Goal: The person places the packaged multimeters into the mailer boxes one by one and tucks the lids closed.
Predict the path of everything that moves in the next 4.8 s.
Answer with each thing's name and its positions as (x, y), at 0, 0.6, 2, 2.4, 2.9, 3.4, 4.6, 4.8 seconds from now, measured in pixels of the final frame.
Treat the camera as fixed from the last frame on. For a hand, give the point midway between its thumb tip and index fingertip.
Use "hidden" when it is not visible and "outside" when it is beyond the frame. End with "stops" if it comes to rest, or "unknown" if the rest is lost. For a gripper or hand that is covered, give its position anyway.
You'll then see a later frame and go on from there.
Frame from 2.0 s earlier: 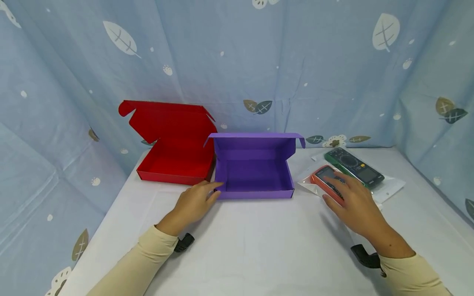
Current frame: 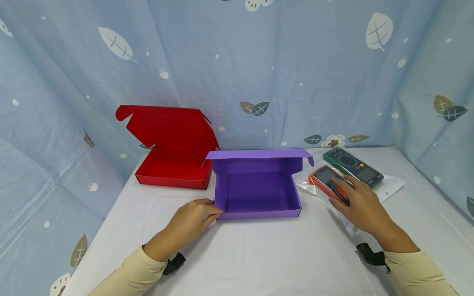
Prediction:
bagged orange multimeter: (335, 187) (335, 187) (338, 192) (338, 192) (340, 195) (346, 195) (343, 213) (340, 217)
left hand: (218, 218) (216, 221) (214, 205) stops
right hand: (332, 193) (335, 196) (335, 194) (336, 195) (339, 197) (344, 196) (340, 215) (337, 219)

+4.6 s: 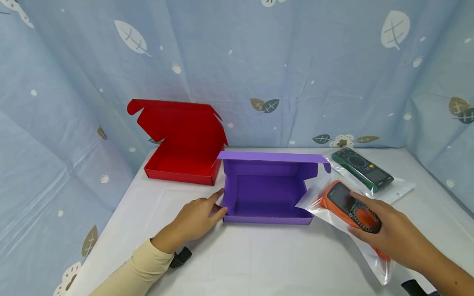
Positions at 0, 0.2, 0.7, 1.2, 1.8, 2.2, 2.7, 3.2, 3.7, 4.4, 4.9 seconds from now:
bagged orange multimeter: (355, 213) (352, 216) (346, 224) (342, 228) (323, 212) (301, 207) (278, 203) (273, 197) (275, 189) (267, 191) (269, 186)
right hand: (350, 215) (347, 219) (339, 227) (334, 232) (317, 217) (296, 212) (275, 208) (268, 204) (271, 194) (260, 195) (263, 191)

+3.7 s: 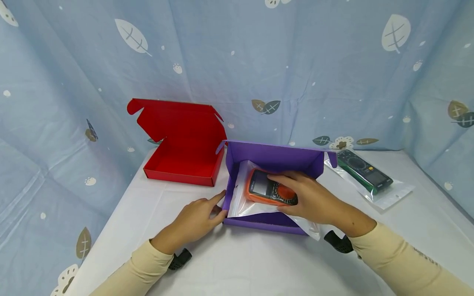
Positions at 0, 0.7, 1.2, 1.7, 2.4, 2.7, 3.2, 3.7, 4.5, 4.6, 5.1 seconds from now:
right hand: (272, 196) (262, 197) (264, 193) (264, 192) (264, 195) (263, 196) (264, 198) (264, 202) (274, 200) (277, 199) (298, 190)

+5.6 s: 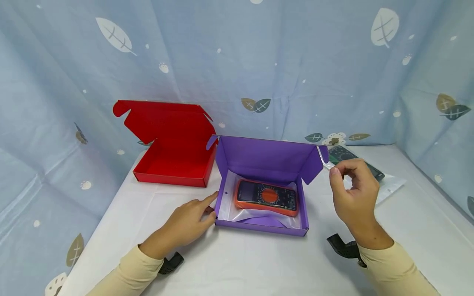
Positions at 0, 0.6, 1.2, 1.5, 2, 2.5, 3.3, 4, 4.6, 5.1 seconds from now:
left hand: (214, 205) (214, 204) (214, 205) (214, 198) (214, 170) (217, 168) (216, 167) (217, 168) (216, 170) (210, 171)
right hand: (337, 169) (325, 159) (315, 169) (316, 167) (314, 164) (313, 163) (311, 167) (309, 168) (309, 170) (308, 173)

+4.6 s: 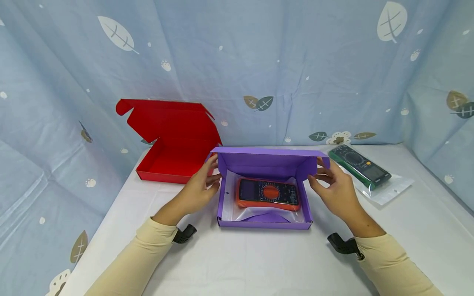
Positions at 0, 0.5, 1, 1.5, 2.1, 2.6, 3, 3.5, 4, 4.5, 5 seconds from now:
purple mailer box: (265, 191) (265, 192) (265, 193) (265, 194) (265, 196) (265, 197) (264, 198) (264, 199) stops
left hand: (217, 169) (211, 170) (213, 167) (209, 162) (210, 164) (214, 171) (218, 178) (223, 188) (224, 194) stops
right hand: (311, 169) (311, 172) (316, 170) (321, 166) (317, 170) (310, 180) (305, 189) (301, 194) (300, 197) (299, 199) (297, 201)

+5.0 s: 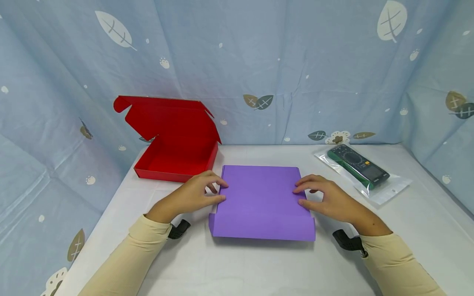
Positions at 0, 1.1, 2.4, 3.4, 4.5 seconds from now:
left hand: (224, 196) (225, 199) (224, 209) (224, 233) (223, 229)

